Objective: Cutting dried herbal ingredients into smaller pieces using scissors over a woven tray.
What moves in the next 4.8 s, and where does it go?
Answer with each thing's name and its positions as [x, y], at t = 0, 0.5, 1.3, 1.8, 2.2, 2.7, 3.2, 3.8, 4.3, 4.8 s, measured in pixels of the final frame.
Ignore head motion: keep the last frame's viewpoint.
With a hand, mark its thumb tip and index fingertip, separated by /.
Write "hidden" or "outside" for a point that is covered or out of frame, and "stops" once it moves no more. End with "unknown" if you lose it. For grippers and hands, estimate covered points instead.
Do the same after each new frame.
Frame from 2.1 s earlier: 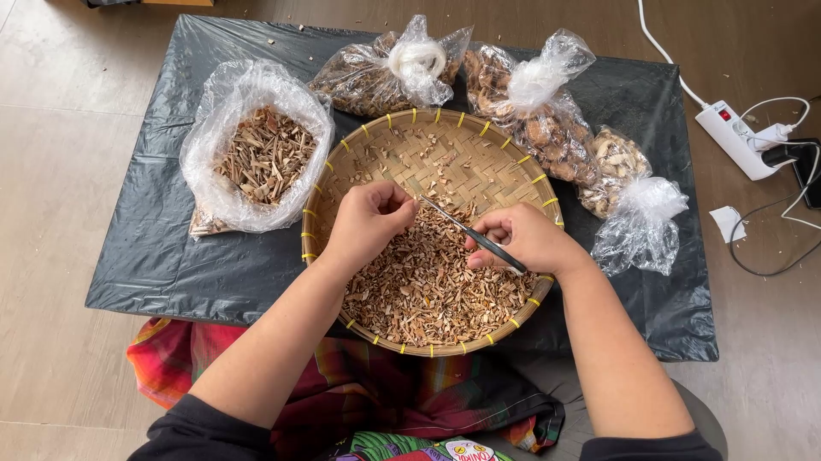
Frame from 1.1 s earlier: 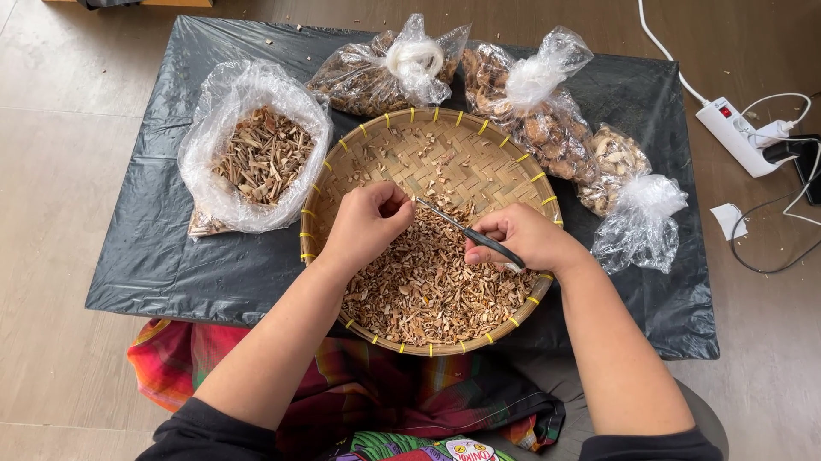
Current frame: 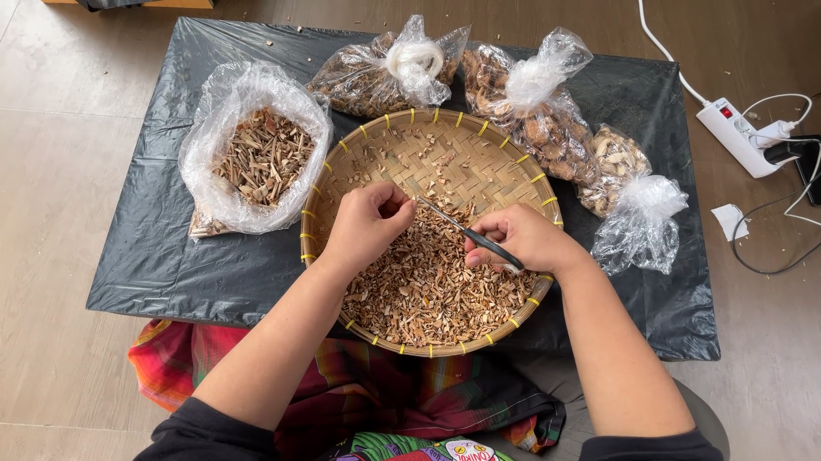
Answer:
left hand: [411, 208]/[405, 216] [411, 207]/[407, 215] [413, 203]/[409, 213] [410, 207]/[409, 213] [413, 210]/[409, 215] [417, 216]/[410, 220] [404, 222]/[407, 212] [232, 175]/[251, 161] [247, 180]/[253, 179] [242, 164]/[244, 162]
right hand: [465, 262]/[470, 250] [464, 264]/[466, 250] [464, 265]/[466, 251] [466, 262]/[470, 253] [463, 271]/[465, 251] [464, 264]/[470, 255] [463, 248]/[496, 223] [459, 267]/[483, 244] stops

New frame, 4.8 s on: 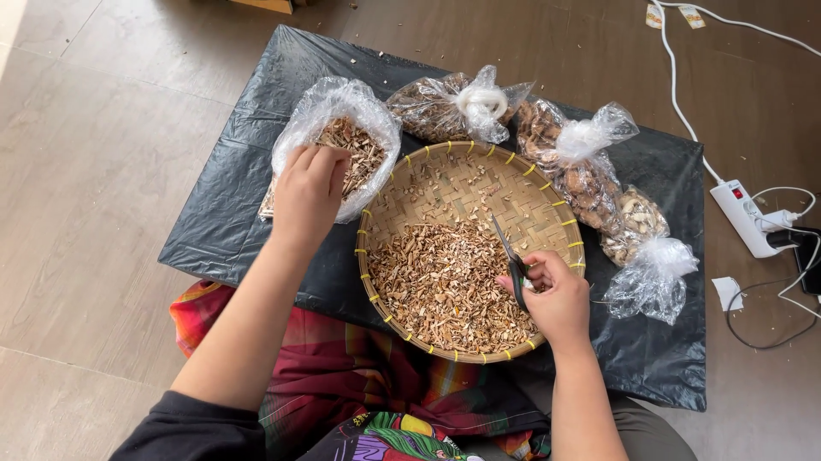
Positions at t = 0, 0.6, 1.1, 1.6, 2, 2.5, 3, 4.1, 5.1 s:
black-handled scissors: [514, 262] [511, 270] [523, 272] [517, 271] [513, 273] [515, 273] [512, 272] [508, 281] [498, 281]
small bunch of dried herb sticks: [341, 159] [432, 245] [433, 260] hidden hidden hidden hidden [444, 274] [443, 266]
left hand: [344, 160]/[347, 159] [439, 255]/[436, 245] [433, 265]/[436, 268] [432, 275]/[432, 276] [431, 276]/[431, 275] [431, 279]/[430, 277] [430, 283]/[428, 282] [437, 278]/[442, 280] [434, 280]/[445, 272]
right hand: [501, 280]/[525, 266] [488, 282]/[524, 276] [502, 281]/[533, 280] [498, 284]/[527, 282] [496, 286]/[525, 284] [497, 287]/[525, 286] [496, 285]/[524, 285] [491, 291]/[517, 286] [483, 298]/[509, 291]

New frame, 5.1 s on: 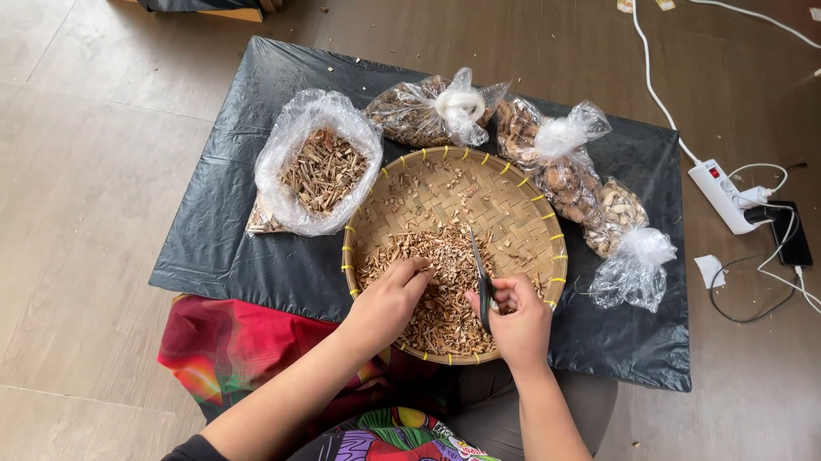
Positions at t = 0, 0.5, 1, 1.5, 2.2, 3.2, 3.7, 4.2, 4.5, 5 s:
black-handled scissors: [482, 279] [483, 281] [483, 295] [463, 292] [473, 286] [490, 265] [491, 268] [491, 270] [500, 273] [497, 280]
low table covered in black plastic: [436, 213] [436, 213] [436, 213] [463, 211] [432, 211] [438, 201] [439, 200] [437, 204] [442, 201] [436, 206]
left hand: [419, 283]/[429, 275] [428, 282]/[431, 272] [338, 265]/[352, 236] [200, 213]/[178, 236] [261, 283]/[249, 267] [417, 340]/[428, 322] [409, 383]/[448, 362] [406, 395]/[452, 386] [408, 368]/[421, 356] [411, 385]/[417, 387]
right hand: [468, 297]/[493, 288] [467, 295]/[496, 284] [467, 304]/[495, 293] [452, 307]/[479, 291] [458, 299]/[486, 287] [475, 281]/[504, 269] [476, 285]/[502, 270] [479, 290]/[502, 274] [484, 289]/[507, 274] [479, 295]/[505, 277]

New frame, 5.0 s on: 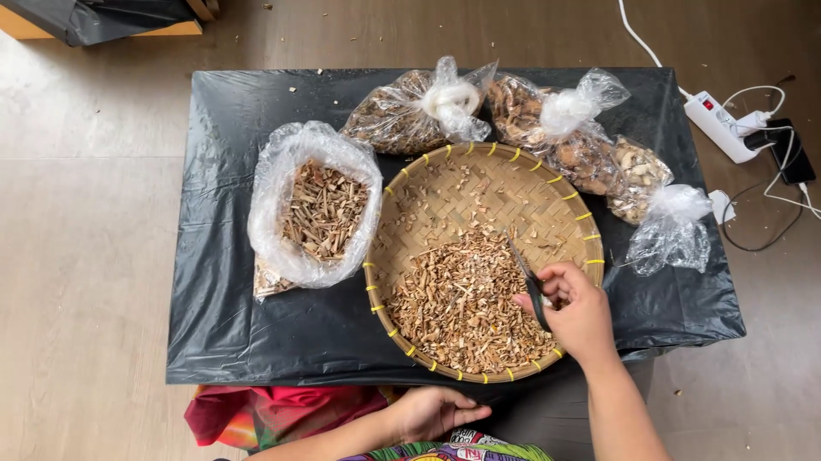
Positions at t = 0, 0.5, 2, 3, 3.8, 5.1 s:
black-handled scissors: [531, 284] [530, 281] [523, 288] [514, 294] stops
left hand: [464, 404]/[471, 405] [462, 392]/[475, 375] [469, 282]/[464, 287] [484, 264]/[484, 271] stops
right hand: [516, 304]/[539, 280] [517, 303]/[538, 280] [513, 312]/[539, 283] [502, 324]/[520, 291] [505, 318]/[521, 291] [502, 326]/[516, 296]

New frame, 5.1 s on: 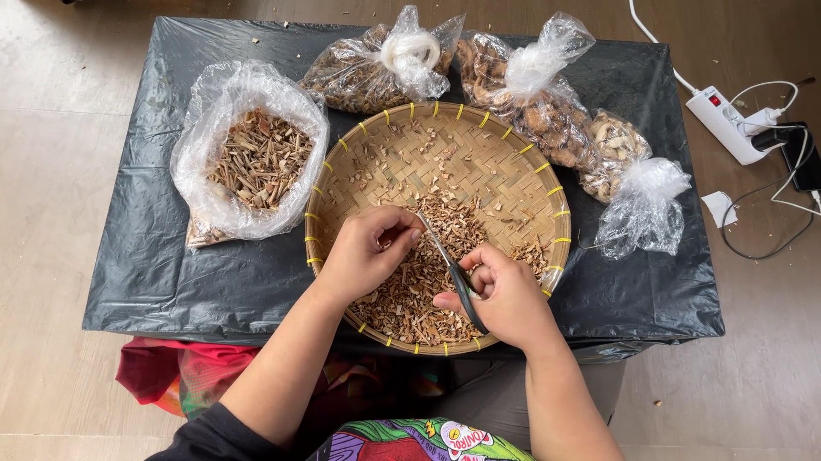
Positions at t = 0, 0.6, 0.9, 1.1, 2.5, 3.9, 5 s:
small bunch of dried herb sticks: [417, 227] [416, 224] [422, 229] [421, 225] [426, 230] [419, 244] [421, 245]
left hand: [417, 234]/[420, 234] [414, 231]/[414, 233] [420, 236]/[419, 240] [420, 233]/[417, 235] [426, 236]/[417, 232] [416, 243]/[413, 246] [418, 249]/[414, 250]
right hand: [437, 300]/[460, 272] [437, 299]/[458, 275] [438, 302]/[460, 273] [437, 300]/[458, 274] [451, 296]/[461, 281] [446, 303]/[449, 303] [448, 303]/[454, 308]

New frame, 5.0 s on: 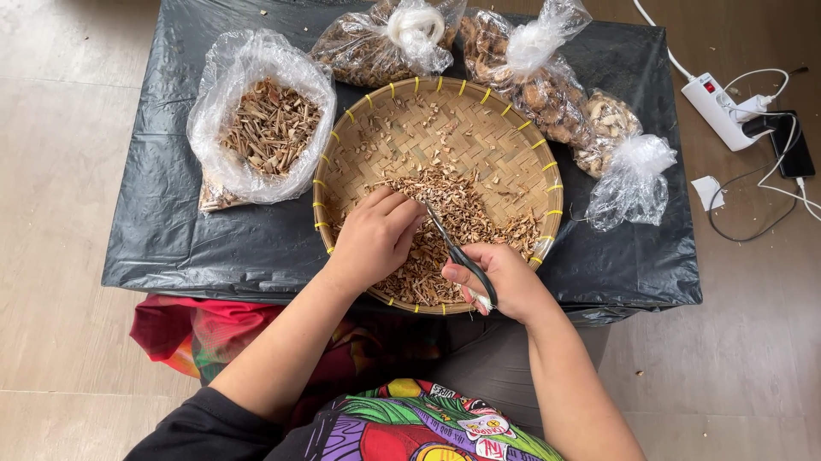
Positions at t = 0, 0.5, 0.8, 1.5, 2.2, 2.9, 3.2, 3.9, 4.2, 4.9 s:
right hand: [448, 270]/[453, 276] [446, 274]/[450, 273] [447, 271]/[451, 277] [446, 276]/[449, 273] [447, 276]/[450, 276] [444, 289]/[451, 269] [443, 290]/[450, 269] [440, 288]/[448, 275] [438, 294]/[446, 275] [440, 284]/[445, 277]

